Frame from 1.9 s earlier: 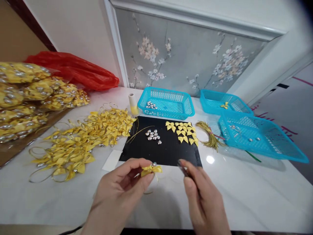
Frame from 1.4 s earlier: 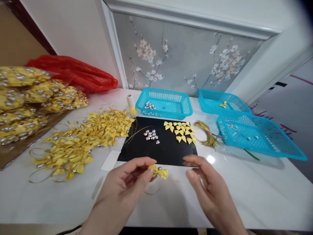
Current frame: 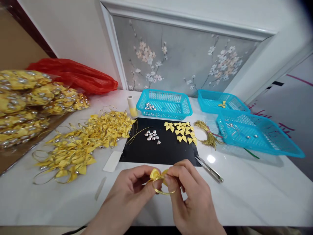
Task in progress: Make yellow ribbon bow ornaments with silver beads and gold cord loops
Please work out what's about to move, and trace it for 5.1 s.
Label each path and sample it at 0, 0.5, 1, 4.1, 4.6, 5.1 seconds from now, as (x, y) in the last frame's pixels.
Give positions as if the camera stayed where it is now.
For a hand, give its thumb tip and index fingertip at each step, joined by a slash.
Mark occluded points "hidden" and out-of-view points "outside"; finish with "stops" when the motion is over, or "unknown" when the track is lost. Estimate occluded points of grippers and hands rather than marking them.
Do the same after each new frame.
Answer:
yellow ribbon bow with silver bead and gold loop: (158, 176) (155, 173) (149, 174) hidden hidden hidden
left hand: (165, 179)/(167, 180) (165, 181)/(166, 176) (151, 177)/(158, 174) (117, 179)/(117, 165) (117, 177)/(113, 161) (116, 177)/(115, 162)
right hand: (171, 177)/(164, 184) (176, 177)/(170, 171) (154, 185)/(147, 186) unknown

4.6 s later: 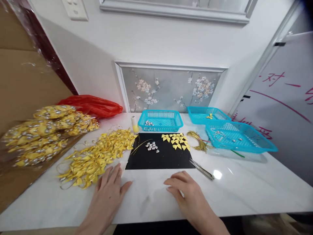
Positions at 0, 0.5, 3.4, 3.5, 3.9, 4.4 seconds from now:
needle with yellow thread: hidden hidden (157, 214) (165, 207) (190, 191) (224, 183)
left hand: (126, 181)/(122, 169) (125, 180)/(123, 169) (144, 227)/(131, 225) (144, 229)/(131, 226) (135, 211)/(125, 216) (148, 208)/(139, 208)
right hand: (170, 186)/(163, 186) (151, 186)/(152, 191) unknown

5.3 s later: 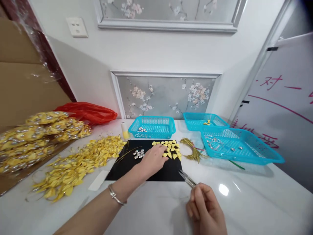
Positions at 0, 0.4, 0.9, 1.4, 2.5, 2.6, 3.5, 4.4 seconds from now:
yellow ribbon bow: (167, 155) (171, 155) (140, 194) (123, 197) (133, 204) (133, 203) (131, 208) (130, 212)
needle with yellow thread: (197, 185) (193, 185) (150, 202) (139, 208) (138, 203) (138, 202) (143, 213) hidden
left hand: (170, 155)/(169, 148) (173, 154)/(172, 149) (149, 200)/(144, 186) (130, 202)/(136, 199) (136, 210)/(135, 201) (136, 209)/(134, 200) (132, 209)/(137, 207) (133, 217)/(138, 217)
right hand: (198, 186)/(194, 190) (196, 187)/(189, 188) (156, 206)/(147, 208) (147, 209)/(138, 215) (149, 216)/(135, 207) (148, 216)/(135, 205) (150, 214)/(137, 222) (145, 216)/(134, 221)

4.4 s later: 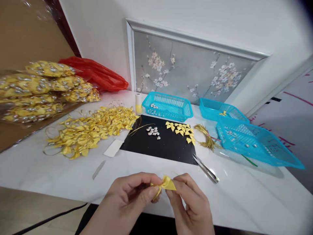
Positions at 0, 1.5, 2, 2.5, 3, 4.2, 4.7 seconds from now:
yellow ribbon bow: (164, 185) (162, 171) (162, 171) (162, 171) (162, 171) (162, 171) (159, 176)
silver bead: (158, 138) (158, 138) (161, 149) (166, 169) (160, 178) (152, 174) (156, 183)
needle with yellow thread: hidden (206, 186) (191, 185) (178, 176) (165, 177) (201, 185) (186, 183)
left hand: (159, 187)/(163, 188) (155, 150)/(160, 150) (167, 139)/(167, 133) (172, 171)/(168, 167) (164, 180)/(163, 174) (151, 174)/(155, 174) (153, 181)/(158, 170)
right hand: (169, 188)/(159, 191) (213, 185)/(209, 184) (199, 180)/(191, 188) (182, 178)/(177, 184) (174, 179)/(164, 181) (212, 182)/(207, 186) unknown

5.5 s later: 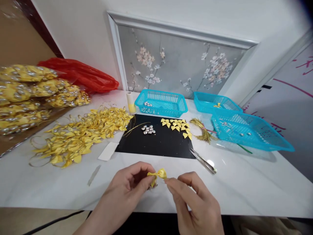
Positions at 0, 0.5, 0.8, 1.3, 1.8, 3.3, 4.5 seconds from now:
yellow ribbon bow: (157, 175) (155, 178) (157, 177) (158, 179) (158, 181) (154, 192) (149, 204)
left hand: (155, 175)/(157, 178) (155, 178)/(156, 181) (154, 177)/(156, 179) (155, 177)/(158, 180) (151, 178)/(158, 182) (153, 186)/(158, 194) (153, 192)/(159, 203)
right hand: (177, 187)/(165, 182) (174, 187)/(163, 180) (176, 187)/(165, 181) (175, 188)/(165, 181) (173, 189)/(163, 183) (171, 190)/(161, 196) (168, 196)/(158, 200)

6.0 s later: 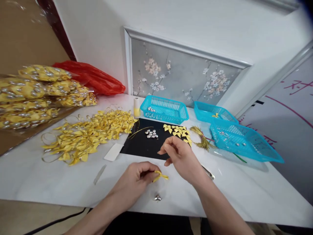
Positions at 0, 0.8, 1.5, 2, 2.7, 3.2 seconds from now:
yellow ribbon bow: (160, 176) (161, 172) (162, 176) (165, 181) (164, 191) (161, 190)
silver bead: (157, 198) (158, 193) (163, 180) (164, 188) (165, 196) (161, 194)
needle with yellow thread: (163, 147) (169, 141) (197, 120) hidden hidden hidden
left hand: (157, 173)/(161, 179) (156, 169)/(163, 173) (160, 173)/(163, 179) (162, 179)/(165, 181) (167, 197)/(172, 197) (164, 196)/(164, 188)
right hand: (166, 146)/(163, 151) (170, 131)/(173, 138) (203, 106)/(204, 113) (171, 184)/(169, 190) (171, 183)/(173, 205) (168, 185)/(169, 203)

